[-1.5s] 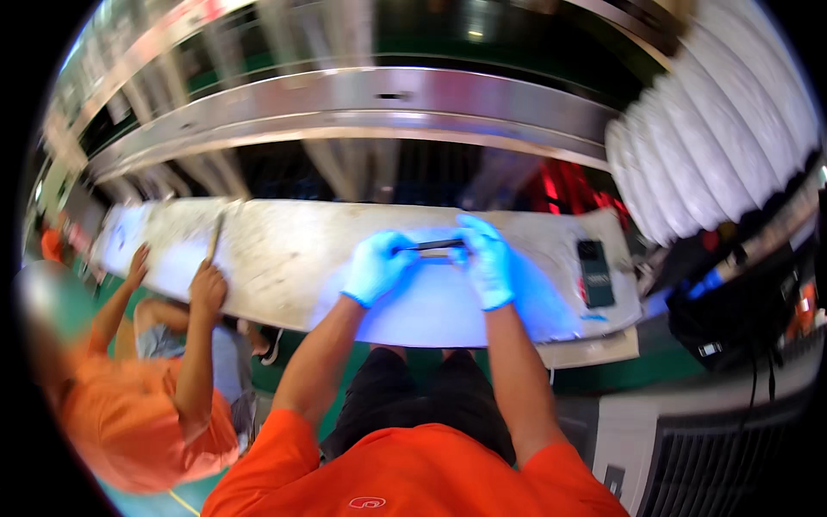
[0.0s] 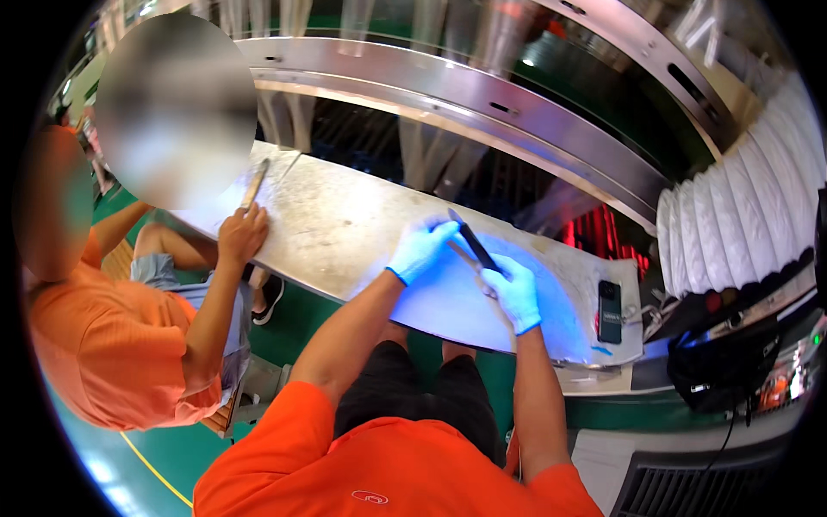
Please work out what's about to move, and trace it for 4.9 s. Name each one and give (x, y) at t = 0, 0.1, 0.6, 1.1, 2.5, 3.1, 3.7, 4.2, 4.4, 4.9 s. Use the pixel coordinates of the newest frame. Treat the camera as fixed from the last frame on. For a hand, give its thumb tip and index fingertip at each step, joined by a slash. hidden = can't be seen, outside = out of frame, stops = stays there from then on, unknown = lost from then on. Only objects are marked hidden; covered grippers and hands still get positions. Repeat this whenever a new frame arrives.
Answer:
black-handled knife: (474, 244) (476, 248) (472, 244) (450, 239) (470, 249) (501, 245) (538, 257) (544, 265) (538, 262) (530, 245)
left hand: (455, 226)/(457, 227) (454, 225)/(457, 226) (450, 224)/(453, 228) (434, 220)/(433, 224) (465, 237)/(456, 237) (468, 242)/(462, 238) (464, 223)/(462, 222) (465, 223)/(463, 220) (462, 219)/(461, 215) (463, 199)/(459, 195)
right hand: (487, 274)/(485, 263) (481, 274)/(478, 263) (483, 271)/(482, 258) (458, 269)/(457, 254) (475, 272)/(476, 272) (501, 259)/(500, 266) (545, 259)/(529, 253) (553, 259)/(536, 257) (548, 260)/(530, 258) (535, 245)/(518, 241)

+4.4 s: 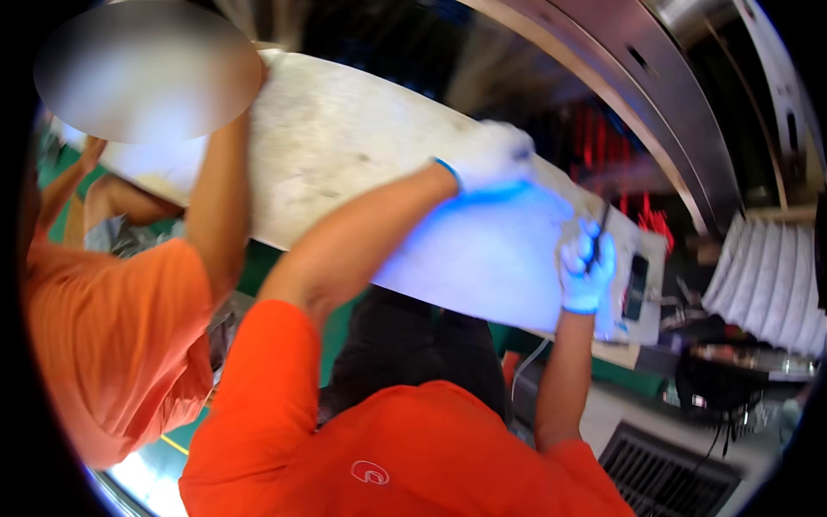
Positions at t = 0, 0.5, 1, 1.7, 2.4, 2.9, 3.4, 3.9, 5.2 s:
black-handled knife: (598, 235) (594, 214) (597, 215) (612, 217) (583, 210) (580, 215) (583, 209) (596, 281) (547, 250)
left hand: (527, 167)/(522, 159) (528, 139)/(520, 131) (572, 178)/(558, 171) (583, 199)/(576, 192) (564, 203)/(556, 199) (570, 222)/(568, 205) (573, 210)/(563, 201) (574, 206)/(572, 199) (577, 223)/(571, 236)
right hand: (608, 235)/(592, 229) (599, 215)/(583, 207) (608, 224)/(584, 214) (624, 216)/(611, 210) (585, 214)/(571, 215) (581, 216)/(572, 214) (584, 210)/(573, 207) (590, 276)/(594, 265) (598, 260)/(597, 269)

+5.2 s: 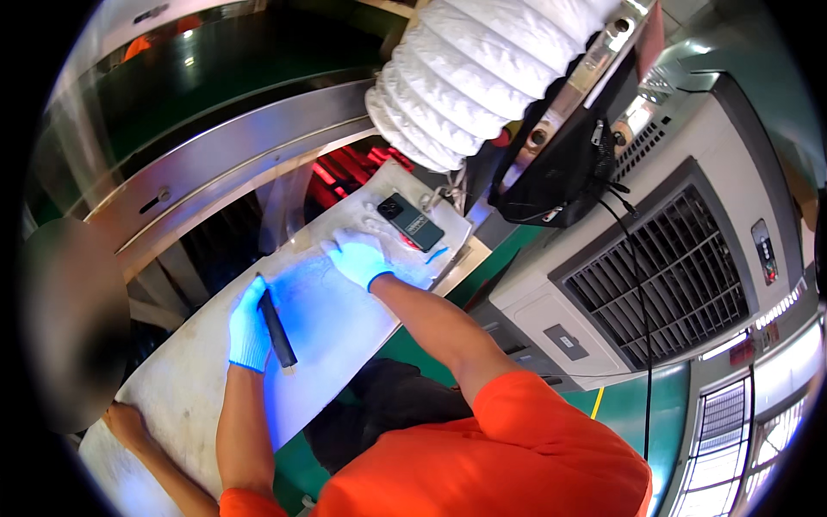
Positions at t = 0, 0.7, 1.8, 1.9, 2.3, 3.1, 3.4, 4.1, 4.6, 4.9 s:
black-handled knife: (275, 326) (279, 326) (297, 304) (300, 305) (313, 326) (314, 322) (307, 307) (312, 296) (318, 298) (323, 301)
left hand: (259, 280)/(270, 290) (251, 286)/(260, 288) (263, 254)/(278, 258) (263, 253)/(279, 259) (268, 266)/(279, 266) (286, 270)/(298, 272) (276, 263)/(286, 262) (275, 254)/(284, 252) (283, 253)/(291, 250) (287, 253)/(295, 246)
right hand: (325, 244)/(338, 243) (321, 247)/(332, 244) (340, 225)/(354, 219) (342, 225)/(356, 219) (355, 231)/(367, 221) (356, 236)/(365, 229) (345, 226)/(360, 222) (351, 223)/(362, 216) stops

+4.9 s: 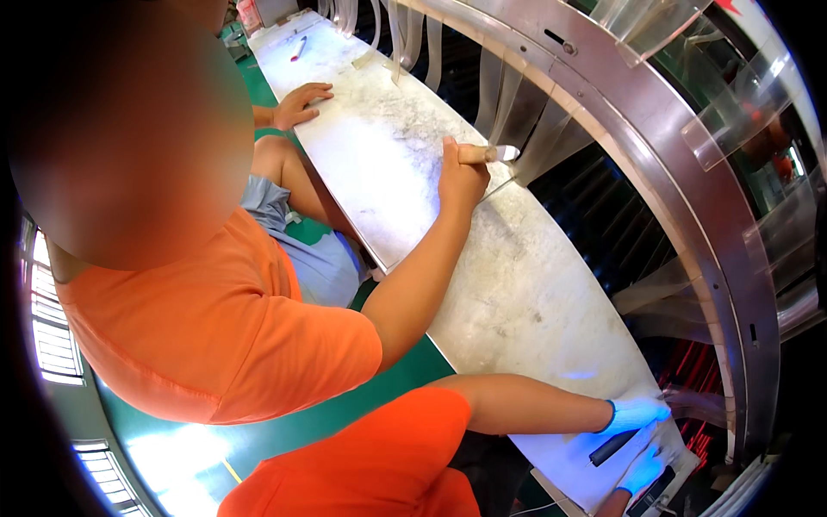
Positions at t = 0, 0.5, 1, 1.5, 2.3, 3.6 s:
black-handled knife: (616, 442) (625, 436) (624, 434) (606, 408) (612, 417) (608, 417)
left hand: (668, 411)/(666, 411) (668, 389)/(661, 398) (663, 385)/(659, 393) (642, 373)/(638, 382) (642, 384)/(635, 392) (654, 368)/(648, 382)
right hand: (661, 441)/(660, 449) (660, 440)/(668, 444) (663, 438)/(670, 440) (649, 426)/(651, 432) (649, 422)/(649, 427) (655, 421)/(657, 427)

